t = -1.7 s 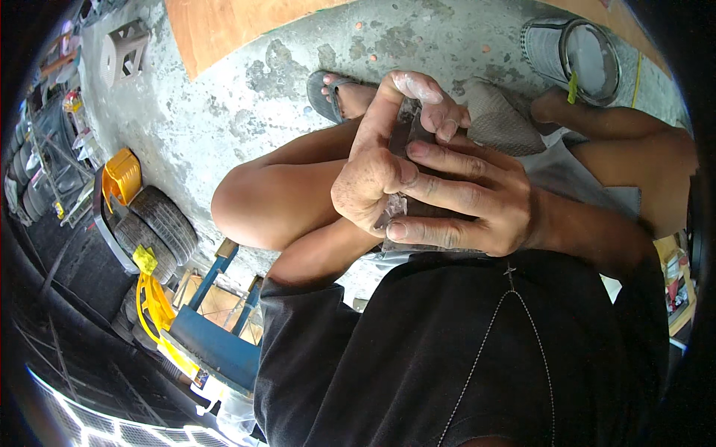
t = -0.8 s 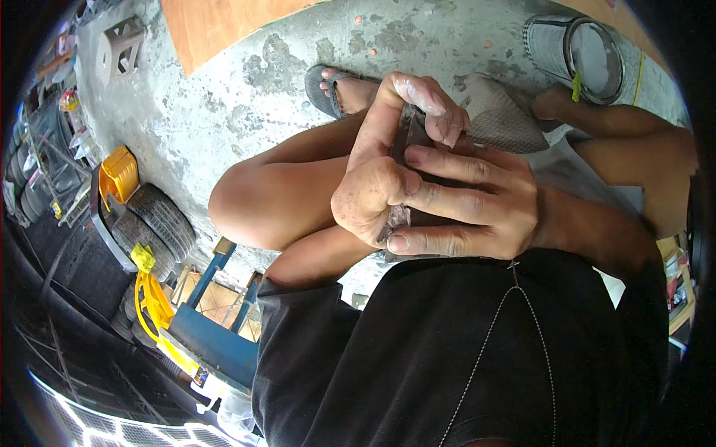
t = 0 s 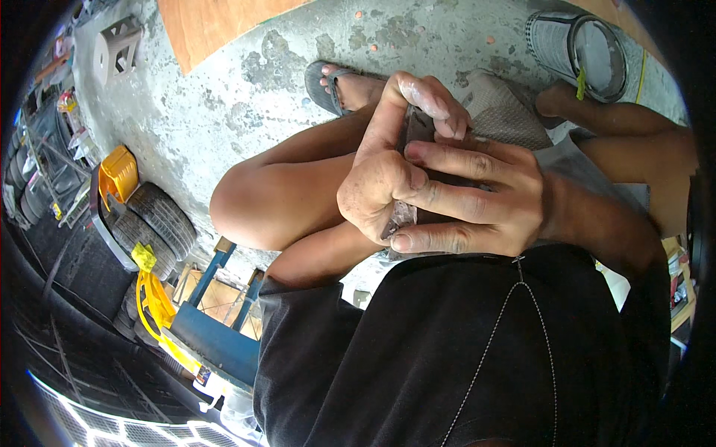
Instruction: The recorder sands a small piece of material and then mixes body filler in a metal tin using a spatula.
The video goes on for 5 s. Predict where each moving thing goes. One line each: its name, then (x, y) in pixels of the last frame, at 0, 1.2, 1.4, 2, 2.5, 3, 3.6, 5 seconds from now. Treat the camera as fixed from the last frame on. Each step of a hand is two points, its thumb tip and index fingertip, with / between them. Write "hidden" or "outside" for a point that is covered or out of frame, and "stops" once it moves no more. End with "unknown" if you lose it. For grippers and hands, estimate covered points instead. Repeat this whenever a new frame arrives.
dark metal filler spreader: (412, 129) (362, 100) (380, 103) (406, 127) (351, 76) (392, 48) (418, 79) (424, 96)
shiny metal filler spreader: (442, 196) (459, 90) (446, 87) (449, 117) (497, 39) (468, 89) (447, 85) (465, 95)
left hand: (425, 171)/(437, 140) (283, 41)/(369, 35) (298, 42)/(415, 35) (355, 42)/(450, 51) (256, 48)/(339, 46) (354, 31)/(352, 33) (432, 81)/(424, 65) (440, 98)/(428, 45)
right hand: (428, 239)/(401, 241) (472, 89)/(456, 53) (449, 74)/(449, 43) (457, 113)/(461, 73) (505, 39)/(481, 11) (475, 85)/(446, 51) (438, 122)/(436, 55) (453, 163)/(436, 39)

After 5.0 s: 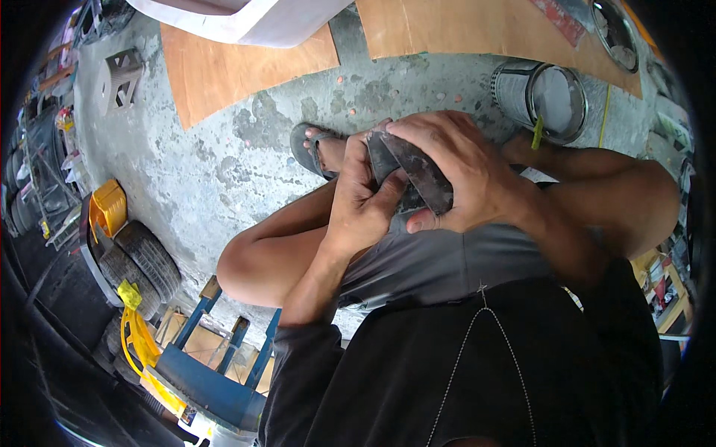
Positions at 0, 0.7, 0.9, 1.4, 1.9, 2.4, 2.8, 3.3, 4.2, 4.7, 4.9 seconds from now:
dark metal filler spreader: (388, 173) (369, 162) (364, 175) (337, 184) (386, 182) (366, 204) (343, 190) (353, 221) (366, 180) (381, 244) (373, 242)
shiny metal filler spreader: (420, 173) (426, 160) (402, 162) (387, 187) (393, 224) (409, 190) (378, 211) (387, 217) (365, 240) (428, 167) (430, 177)
left hand: (402, 173)/(392, 128) (365, 164)/(351, 108) (346, 166)/(370, 124) (311, 137)/(354, 124) (371, 173)/(394, 142) (349, 150)/(370, 121) (324, 135)/(375, 107) (307, 159)/(406, 142) (329, 173)/(365, 122) (412, 176)/(427, 175) (343, 139)/(361, 154)
right hand: (410, 231)/(397, 126) (414, 188)/(405, 109) (410, 182)/(388, 145) (400, 229)/(371, 223) (395, 248)/(363, 232) (411, 212)/(377, 187) (398, 247)/(372, 240) (408, 256)/(387, 243) (381, 271)/(349, 267) (433, 179)/(432, 167) (434, 183)/(439, 165)

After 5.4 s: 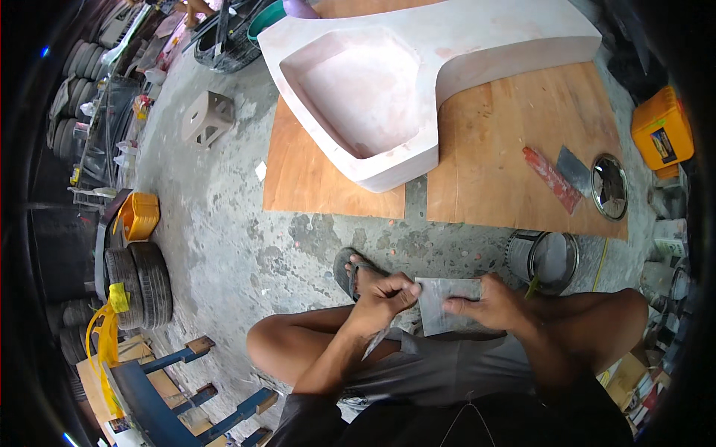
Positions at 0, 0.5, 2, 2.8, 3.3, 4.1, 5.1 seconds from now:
dark metal filler spreader: (376, 340) (385, 344) (393, 347) (386, 338) (408, 308) (448, 301) hidden
shiny metal filler spreader: (447, 305) (452, 292) (456, 277) (461, 270) (433, 302) (465, 276) (526, 269)
left hand: (417, 289)/(418, 298) (430, 300)/(433, 307) (424, 286)/(421, 307) (403, 266)/(414, 268) (379, 255)/(399, 262) (443, 318)/(442, 281) (411, 310)/(428, 293)
right hand: (447, 306)/(446, 291) (453, 288)/(448, 282) (461, 276)/(456, 272) (464, 272)/(455, 267) (434, 315)/(437, 294) (458, 272)/(451, 258) (547, 253)/(530, 246)

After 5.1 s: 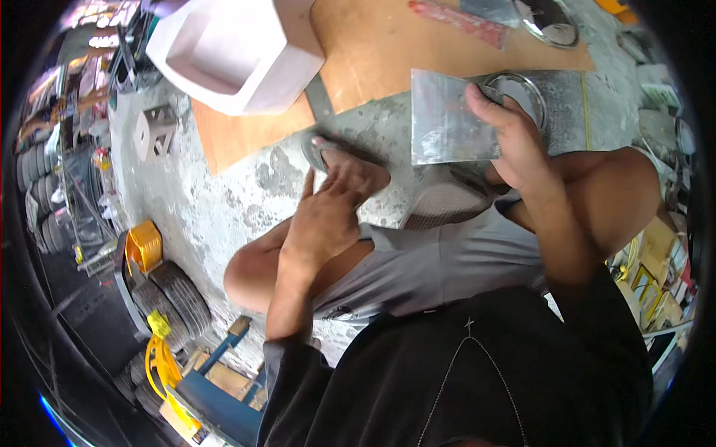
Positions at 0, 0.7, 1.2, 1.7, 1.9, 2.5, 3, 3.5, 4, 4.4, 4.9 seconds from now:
dark metal filler spreader: hidden (358, 143) (398, 207) (392, 159) (397, 161) (403, 159) (394, 162) (402, 163) (405, 74) (442, 67) (506, 93)
shiny metal filler spreader: (451, 118) (424, 152) (447, 164) (398, 134) (398, 136) (401, 136) (393, 140) (401, 136) (394, 32) (435, 26) (496, 49)
green-handled spatula: (495, 141) (495, 141) (495, 141) (497, 128) (532, 101) (524, 117) (538, 86) (524, 123) (593, 117) (602, 125) (581, 122)
left hand: (355, 207)/(368, 184) (353, 142)/(353, 132) (384, 204)/(391, 190) (393, 158)/(397, 159) (399, 166)/(398, 161) (402, 162)/(405, 164) (398, 172)/(401, 170) (408, 173)/(408, 167) (403, 76)/(409, 79) (436, 62)/(439, 70) (505, 90)/(499, 86)
right hand: (467, 91)/(447, 91) (437, 192)/(402, 179) (434, 166)/(434, 160) (494, 164)/(487, 150) (537, 108)/(540, 106) (535, 108)/(538, 105) (543, 92)/(541, 91) (538, 115)/(540, 110) (626, 114)/(625, 126) (650, 117)/(636, 127) (612, 115)/(603, 127)

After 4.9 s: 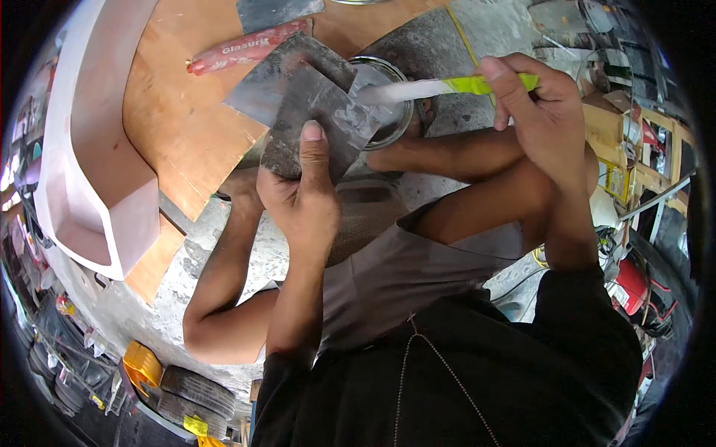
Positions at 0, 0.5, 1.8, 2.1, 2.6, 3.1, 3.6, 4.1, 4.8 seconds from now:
dark metal filler spreader: (319, 123) (325, 117) (315, 132) (287, 145) (452, 189) (423, 132) (338, 185) (279, 227) hidden
shiny metal filler spreader: (280, 76) (280, 77) (275, 76) (405, 3) (395, 228) (246, 206) (233, 239) (169, 311) (140, 384)
green-handled spatula: (447, 86) (452, 93) (401, 66) stops
beige plastic stool: (367, 210) (367, 210) (367, 210) (367, 210) (367, 210) (367, 210) (367, 210) (367, 210) (351, 196)
left hand: (312, 126)/(310, 116) (327, 117)/(319, 104) (304, 148)/(303, 119) (291, 158)/(282, 127) (370, 252)/(397, 261) (234, 223)/(230, 190) (215, 247)/(211, 231) (167, 328)/(158, 307) (136, 397)/(122, 379)
right hand: (486, 65)/(479, 84) (490, 74)/(473, 76) (316, 25)/(309, 19) outside (440, 161)/(379, 149) (448, 143)/(422, 100) (368, 196)/(322, 192) (276, 235)/(252, 221) (317, 250)/(332, 236)

